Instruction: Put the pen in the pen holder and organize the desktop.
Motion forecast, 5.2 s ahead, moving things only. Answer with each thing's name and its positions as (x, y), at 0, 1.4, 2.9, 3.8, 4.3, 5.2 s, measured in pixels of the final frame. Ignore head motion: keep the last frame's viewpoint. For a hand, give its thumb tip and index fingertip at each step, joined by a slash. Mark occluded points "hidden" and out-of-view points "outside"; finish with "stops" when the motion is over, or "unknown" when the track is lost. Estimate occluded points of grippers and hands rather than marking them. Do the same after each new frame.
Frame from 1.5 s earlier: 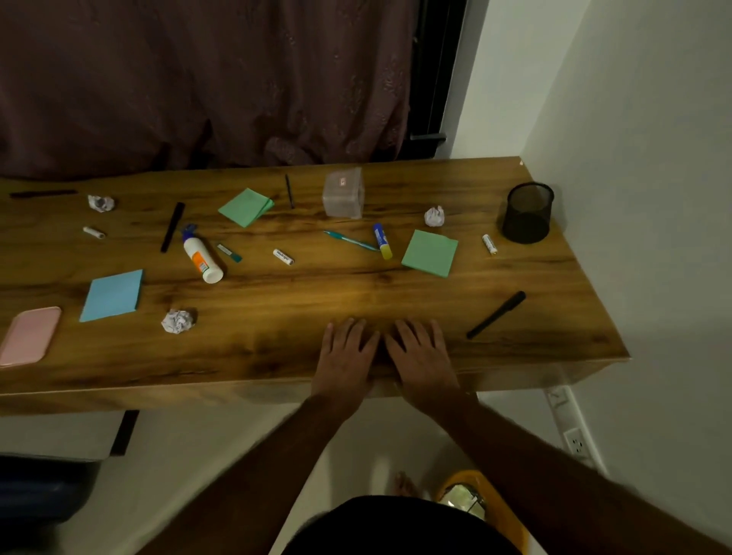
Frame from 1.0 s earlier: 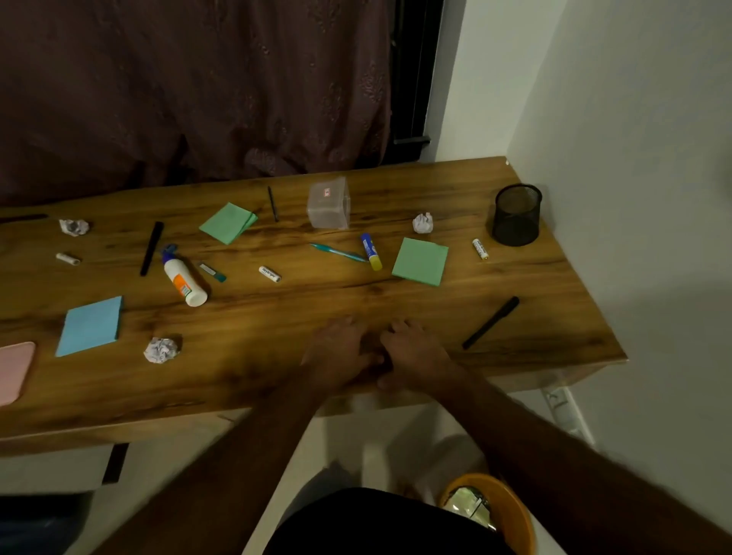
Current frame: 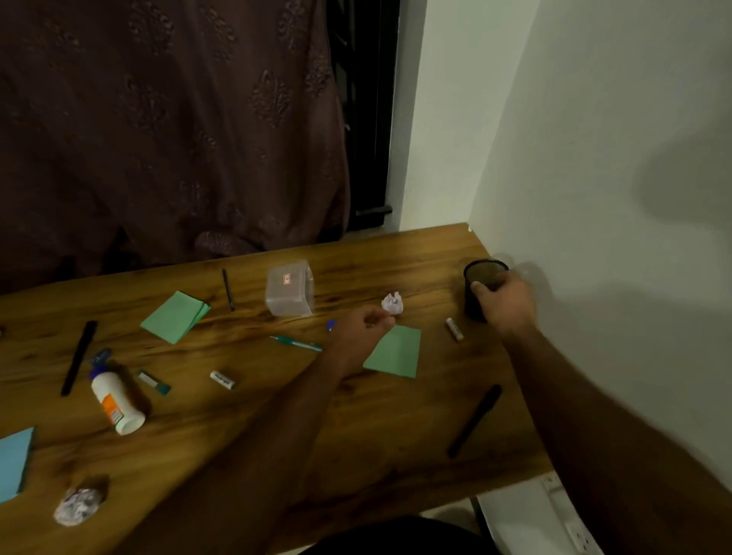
black mesh pen holder: (484, 286) (255, 378) (277, 385) (270, 393) (263, 397) (259, 399)
dark pen with blue cap: (475, 420) (475, 420) (402, 372) (268, 377) stops
teal pen: (297, 343) (297, 343) (297, 343) (297, 343) (297, 343) (232, 332)
left hand: (394, 319)/(392, 318) (275, 393)/(241, 362) (293, 413)/(251, 369) (282, 425)/(244, 378) (278, 427)/(232, 382) (280, 427)/(234, 384)
right hand: (472, 282)/(495, 282) (247, 420)/(264, 350) (402, 358)/(401, 356) (283, 371)/(279, 360) (294, 340)/(299, 340) (229, 329)/(225, 313)

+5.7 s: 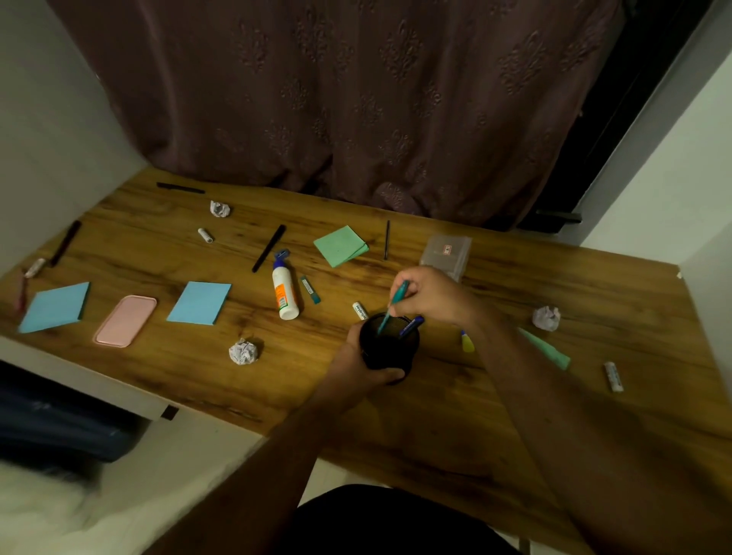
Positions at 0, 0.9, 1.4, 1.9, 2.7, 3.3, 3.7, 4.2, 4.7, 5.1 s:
black mesh pen holder: (389, 344) (349, 336) (320, 333) (314, 321) (202, 298) (192, 291) (211, 281) (207, 280) (212, 264) (209, 263)
dark pen with blue cap: (407, 330) (368, 324) (336, 317) (330, 305) (219, 283) (206, 275) (224, 271) (224, 263) (225, 255) (223, 253)
teal pen: (392, 307) (343, 326) (310, 321) (305, 309) (185, 281) (175, 274) (195, 265) (199, 253) (204, 240) (209, 249)
thin dark pencil: (387, 240) (387, 240) (380, 232) (374, 223) hidden hidden hidden hidden hidden hidden
small green pencil-lead case: (310, 289) (310, 289) (310, 289) (310, 289) (310, 289) (310, 289) (277, 235) hidden hidden hidden
left hand: (400, 376)/(374, 323) (367, 360)/(328, 315) (340, 351)/(298, 316) (334, 338)/(290, 306) (214, 311)/(189, 275) (204, 303)/(184, 273) (223, 294)/(198, 261) (223, 283)/(195, 250) (223, 277)/(195, 244) (221, 276)/(191, 246)
right hand: (390, 315)/(391, 301) (376, 249)/(376, 248) unknown

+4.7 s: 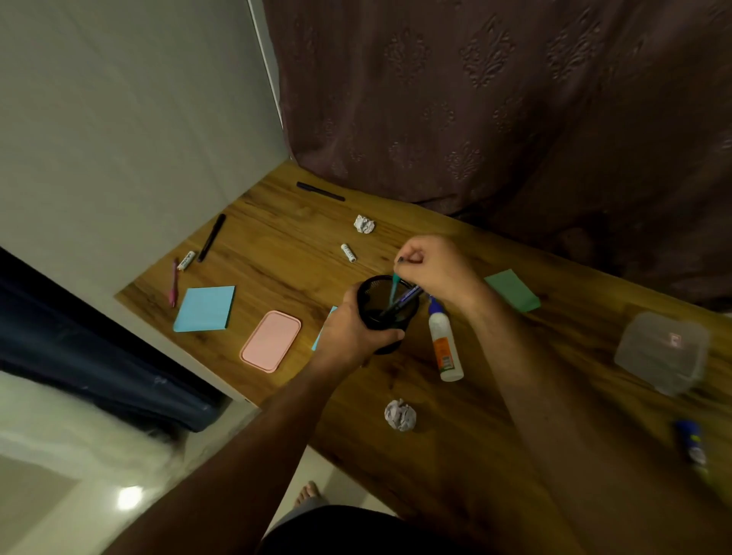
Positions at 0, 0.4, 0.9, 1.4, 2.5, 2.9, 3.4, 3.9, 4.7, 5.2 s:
black mesh pen holder: (387, 310) (383, 308) (369, 310) (369, 315) (346, 305) (311, 295) (185, 297) (94, 307) (95, 285) (114, 263)
dark pen with blue cap: (403, 302) (400, 299) (386, 300) hidden (362, 291) (332, 278) (204, 279) hidden hidden hidden
teal pen: (393, 288) (391, 295) (378, 296) hidden (353, 290) (321, 278) (194, 278) (104, 285) (101, 265) (120, 248)
small blue sharpener: (434, 293) (434, 293) (403, 294) (361, 294) hidden hidden hidden hidden hidden hidden
dark pen with blue cap: (422, 278) (422, 278) (422, 278) hidden (404, 251) (301, 254) (186, 275) (94, 282) (92, 263) (112, 240)
pink pen: (174, 283) (174, 283) (174, 283) (174, 283) (174, 283) (174, 283) (174, 283) (169, 278) (160, 271) (104, 197)
left hand: (402, 331)/(368, 281) (400, 330)/(361, 281) (386, 330)/(346, 283) (388, 330)/(351, 284) (365, 322)/(322, 281) (333, 312)/(294, 271) (202, 311)/(167, 271) (117, 314)/(78, 290) (118, 290)/(76, 275) (135, 272)/(102, 253)
right hand: (397, 269)/(396, 268) (417, 254)/(418, 255) (425, 293)/(444, 289) (370, 305)/(345, 289) (403, 232)/(405, 230) (301, 249)/(297, 232) (186, 254)/(192, 241) (174, 267)/(180, 272) (155, 268)/(158, 270) (104, 203)/(100, 198)

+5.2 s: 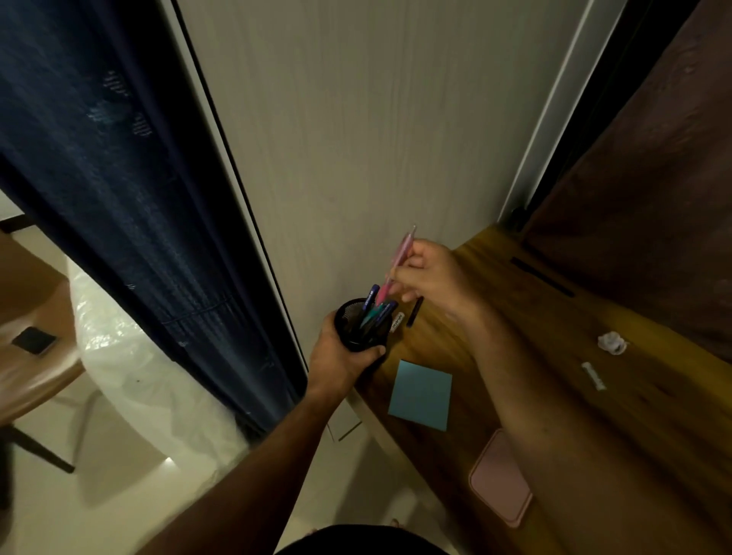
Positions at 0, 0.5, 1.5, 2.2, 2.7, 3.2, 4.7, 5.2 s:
black mesh pen holder: (363, 328) (361, 321) (377, 305) (418, 293) (458, 291) (459, 292) outside outside
teal pen: (373, 314) (372, 306) (396, 290) hidden hidden hidden hidden hidden
dark pen with blue cap: (367, 302) (373, 295) (383, 280) hidden hidden hidden hidden hidden
pink pen: (396, 266) (363, 304) (384, 293) hidden hidden hidden hidden hidden
dark pen with blue cap: (415, 310) (415, 310) (440, 245) (428, 268) (469, 266) (469, 267) hidden hidden
left hand: (387, 349)/(349, 311) (383, 342)/(345, 304) (403, 327)/(364, 289) (446, 309)/(407, 272) (487, 305)/(448, 269) (488, 307)/(447, 269) outside outside
right hand: (392, 272)/(392, 267) (368, 284)/(369, 274) (438, 242)/(439, 244) (483, 230)/(487, 231) (537, 276)/(544, 267) (529, 267)/(538, 277) outside outside

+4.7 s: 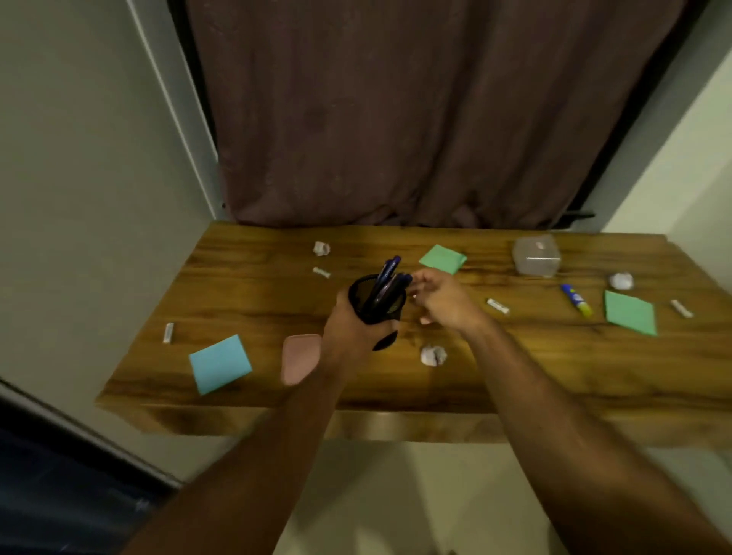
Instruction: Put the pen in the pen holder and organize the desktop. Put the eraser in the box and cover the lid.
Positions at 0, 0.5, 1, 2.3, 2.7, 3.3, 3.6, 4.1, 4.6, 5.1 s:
black mesh pen holder: (376, 308) (533, 310) (679, 352) outside outside outside stops
left hand: (399, 323)/(364, 288) (568, 334)/(541, 288) (708, 370)/(688, 324) outside outside outside (696, 337)/(687, 331) (557, 312)/(550, 309) (503, 298)/(496, 294) (499, 271)/(490, 267)
right hand: (417, 297)/(403, 284) (569, 324)/(561, 302) outside outside outside outside (694, 344)/(701, 350) (561, 322)/(564, 323) (516, 304)/(517, 303) (545, 240)/(562, 246)

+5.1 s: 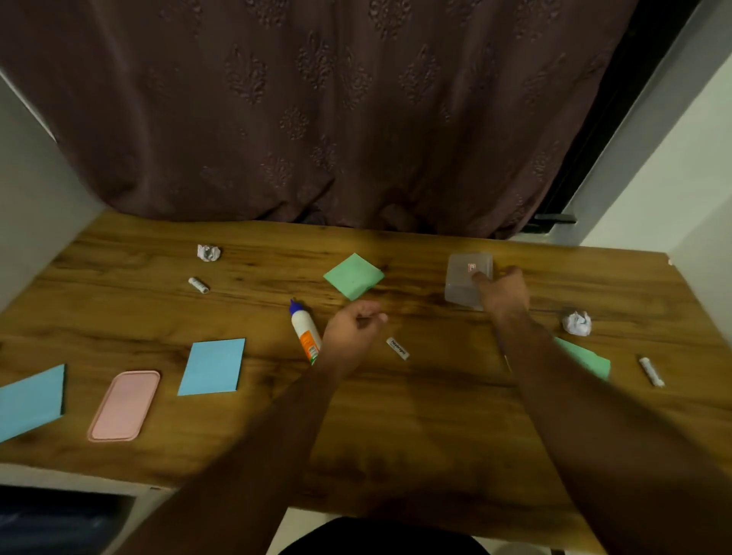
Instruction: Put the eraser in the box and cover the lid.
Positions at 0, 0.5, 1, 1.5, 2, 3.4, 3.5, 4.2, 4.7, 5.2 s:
clear plastic box: (469, 279) (439, 267) (378, 339) (371, 402) stops
small white eraser: (651, 371) (651, 371) (651, 371) (651, 371) (651, 371) (651, 371) (651, 371) (651, 371) (650, 365) (615, 321)
left hand: (384, 313)/(380, 303) (381, 309)/(379, 302) (376, 325)/(380, 325) (366, 369)/(370, 373) (363, 354)/(361, 341) (356, 356)/(362, 356) (358, 350)/(364, 352) (487, 355)/(486, 351) (590, 367)/(580, 354) (576, 343)/(570, 335)
right hand: (473, 267)/(502, 273) (440, 269)/(448, 256) (354, 356)/(359, 356) (384, 382)/(385, 378) (415, 353)/(415, 355) (366, 370)/(369, 377) (367, 364)/(369, 371) (646, 375)/(651, 382) (651, 360)/(662, 371) (606, 322)/(610, 334)

